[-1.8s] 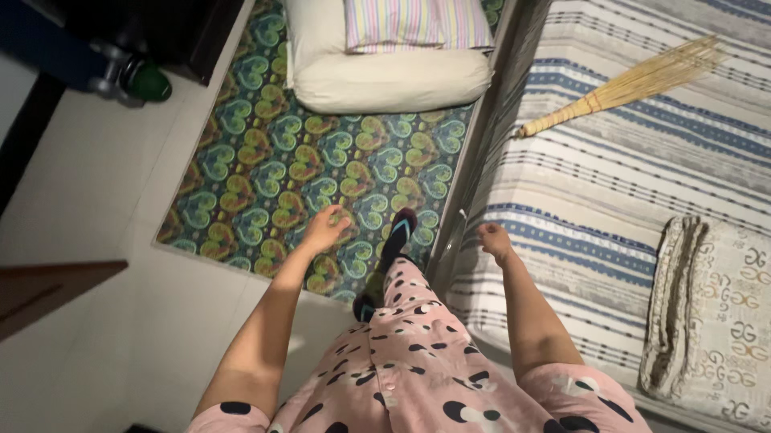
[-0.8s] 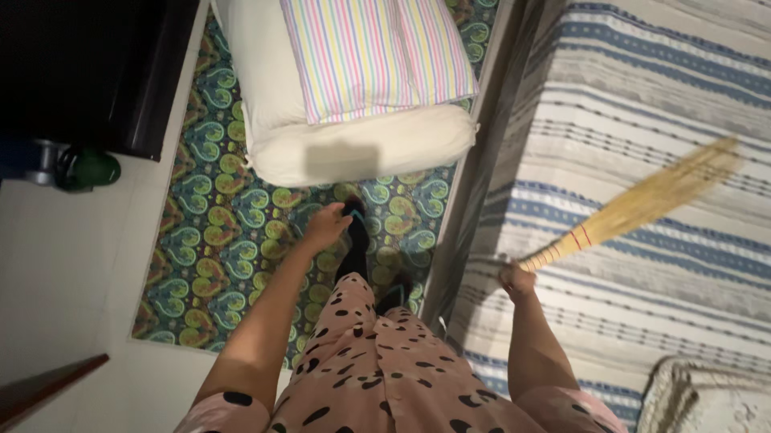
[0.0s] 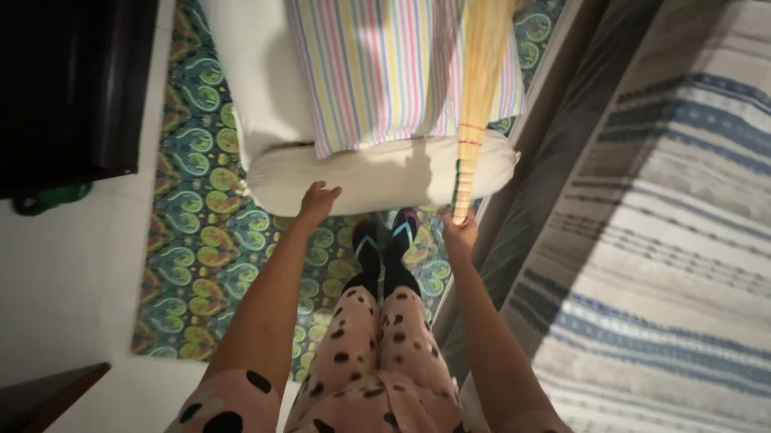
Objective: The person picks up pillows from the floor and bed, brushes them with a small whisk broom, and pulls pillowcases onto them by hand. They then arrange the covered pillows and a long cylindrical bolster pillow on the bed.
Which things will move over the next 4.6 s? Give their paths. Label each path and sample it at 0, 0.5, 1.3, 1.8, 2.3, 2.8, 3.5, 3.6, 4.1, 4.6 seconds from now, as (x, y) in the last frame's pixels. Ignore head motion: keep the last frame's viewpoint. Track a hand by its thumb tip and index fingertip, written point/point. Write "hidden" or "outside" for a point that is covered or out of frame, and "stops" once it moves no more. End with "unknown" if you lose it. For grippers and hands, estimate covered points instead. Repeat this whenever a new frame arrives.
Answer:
pastel striped pillow: (371, 60) (371, 60) (383, 24) (295, 43) (232, 111) (352, 133) (438, 225) (449, 223) (410, 149) (332, 191)
straw whisk broom: (479, 78) (463, 79) (551, 14) (390, 118) (497, 58) (705, 33) hidden hidden outside (597, 114)
left hand: (339, 190)/(323, 185) (343, 138)/(311, 135) (325, 36)/(322, 15) outside unknown
right hand: (443, 210)/(451, 209) (437, 178)/(441, 183) (554, 161)/(559, 155) (410, 250)/(422, 223) (467, 248)/(479, 234) (521, 289)/(513, 256) (591, 310)/(636, 255) (644, 308)/(696, 249) outside (592, 343)/(616, 317)

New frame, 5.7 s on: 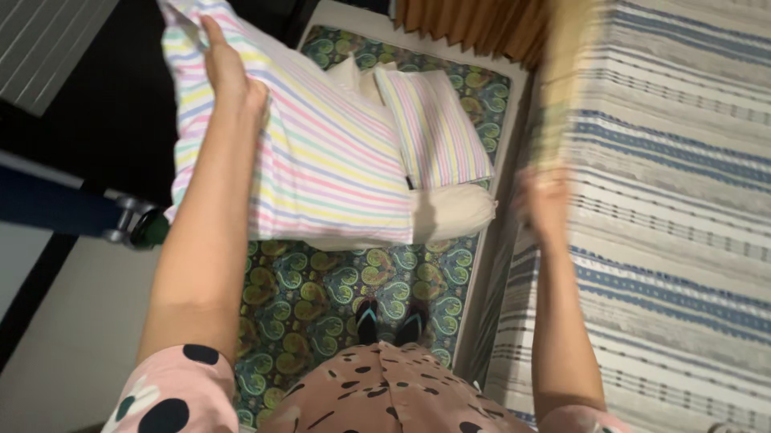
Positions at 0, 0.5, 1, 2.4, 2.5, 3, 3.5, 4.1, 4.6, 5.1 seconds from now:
pastel striped pillow: (301, 144) (298, 159) (315, 165) (339, 203) (332, 181) (316, 170) (333, 197) (330, 187) (370, 197) (378, 212)
straw whisk broom: (564, 66) (392, 176) (396, 87) (699, 104) (667, 138) (429, 166) (409, 228) (440, 92) (407, 63) (463, 65)
left hand: (205, 17)/(221, 39) (248, 22)/(261, 23) (298, 87)/(309, 95) (313, 87)/(318, 105) (309, 77)/(315, 95) (273, 58)/(281, 79) (270, 70)/(281, 92) (336, 105)/(341, 107) (357, 141)/(350, 137) (381, 202)/(353, 162)
right hand: (527, 171)/(531, 169) (422, 275)/(429, 269) (370, 194)/(380, 192) (672, 106)/(663, 103) (551, 175)/(549, 169) (465, 237)/(481, 243) (457, 264)/(455, 264) (412, 205)/(421, 184) (379, 152)/(386, 143) (421, 145)/(426, 136)

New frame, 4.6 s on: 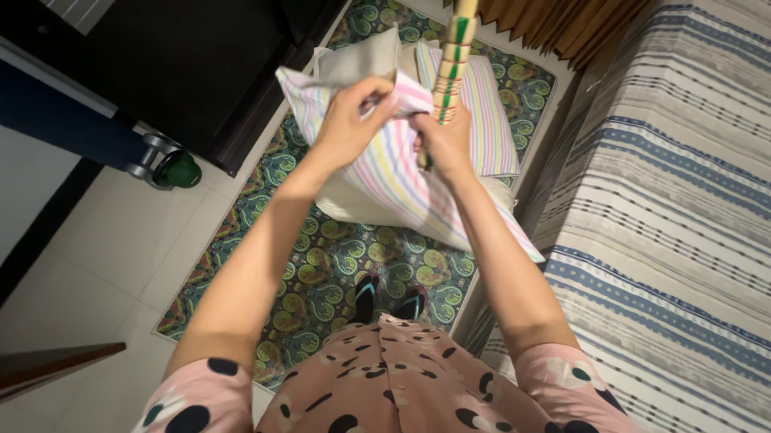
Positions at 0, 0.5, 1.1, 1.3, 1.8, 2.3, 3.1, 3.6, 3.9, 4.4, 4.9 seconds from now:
pastel striped pillow: (398, 162) (403, 177) (357, 146) (345, 135) (351, 123) (480, 151) (601, 211) (531, 143) (522, 82) (556, 31) (571, 52)
straw whisk broom: (463, 24) (516, 32) outside (476, 121) (502, 123) (690, 373) (644, 427) stops
left hand: (395, 100)/(388, 95) (408, 168)/(387, 122) (322, 45)/(329, 66) (312, 17)/(328, 29) (334, 14)/(347, 32) (496, 62)/(492, 81) (689, 178)/(653, 185) (650, 121)/(599, 135) outside/(548, 22) outside outside
right hand: (414, 117)/(423, 109) (459, 116)/(466, 107) (664, 118)/(698, 110) (426, 238)/(434, 229) (473, 247)/(486, 248) (579, 393)/(598, 424) (566, 338)/(618, 348) (507, 243)/(521, 233) (498, 192)/(512, 186) (530, 115)/(547, 106) (571, 92)/(576, 90)

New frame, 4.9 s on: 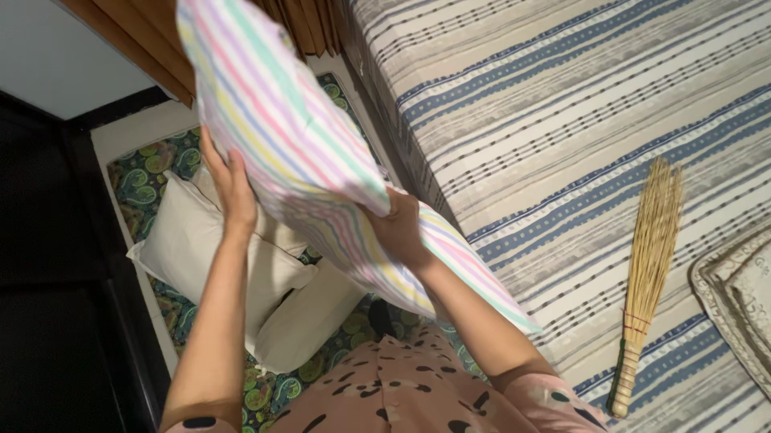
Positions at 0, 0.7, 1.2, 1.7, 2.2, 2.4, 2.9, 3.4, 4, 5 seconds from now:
pastel striped pillow: (319, 162) (402, 54) (485, 9) outside outside outside outside outside outside outside
left hand: (230, 149)/(205, 127) (271, 104)/(292, 99) (366, 7)/(378, 28) outside outside outside outside outside outside outside
right hand: (355, 205)/(357, 195) (527, 22)/(519, 9) outside outside outside outside outside outside outside outside/(497, 6)

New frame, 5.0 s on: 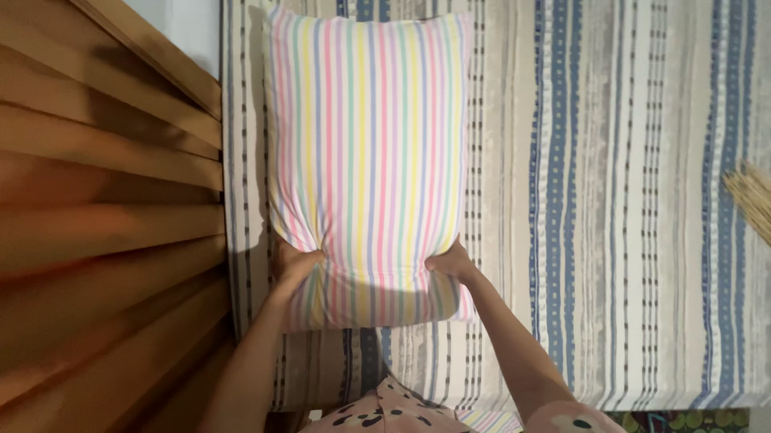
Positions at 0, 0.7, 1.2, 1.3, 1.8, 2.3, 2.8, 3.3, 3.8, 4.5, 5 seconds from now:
pastel striped pillow: (367, 168) (368, 191) (368, 191) (368, 191) (368, 191) (368, 191) (368, 191) (368, 191) (368, 191) (368, 191) (372, 173)
straw whisk broom: (752, 202) (752, 202) (752, 202) (752, 202) (752, 202) (752, 202) (657, 244) (544, 228) (696, 155) (431, 16) (553, 74)
left hand: (321, 256)/(301, 248) (392, 237)/(358, 216) (567, 293)/(564, 258) (577, 299)/(574, 266) (582, 282)/(586, 256) (580, 290)/(585, 258) (589, 294)/(593, 263) (547, 304)/(547, 276) (452, 280)/(437, 253) (372, 296)/(357, 257) (324, 251)/(305, 256)
right hand: (430, 265)/(446, 228) (466, 271)/(481, 247) (595, 307)/(605, 294) (630, 314)/(644, 299) (703, 297)/(728, 287) (732, 282)/(757, 262) (647, 267)/(639, 253) (657, 302)/(660, 290) (665, 284)/(689, 284) (427, 98)/(437, 109) (546, 192)/(541, 204)

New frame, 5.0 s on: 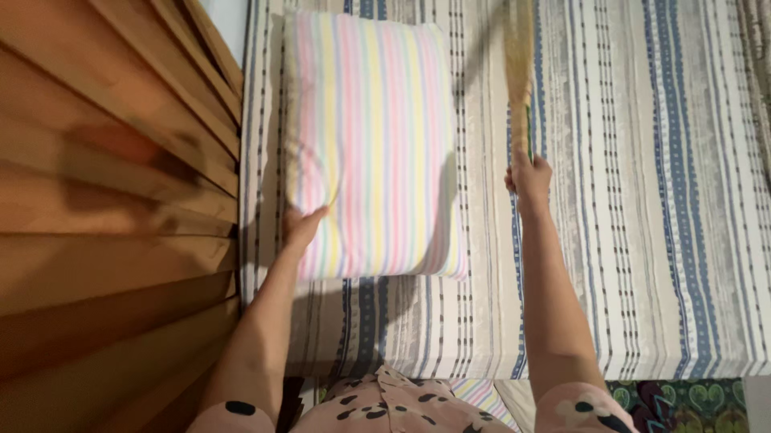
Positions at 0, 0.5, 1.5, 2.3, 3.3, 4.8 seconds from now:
pastel striped pillow: (371, 147) (318, 137) (354, 169) (385, 110) (376, 138) hidden
straw whisk broom: (519, 66) (401, 177) (503, 165) stops
left hand: (328, 210)/(310, 219) (309, 119)/(294, 139) (350, 180)/(343, 176) (330, 99)/(319, 90) (323, 234)/(312, 212) (311, 57)/(300, 50)
right hand: (519, 150)/(516, 164) (399, 193)/(403, 179) (416, 259)/(400, 252) (468, 181)/(473, 168) (418, 229)/(429, 202) (425, 60)/(433, 41)

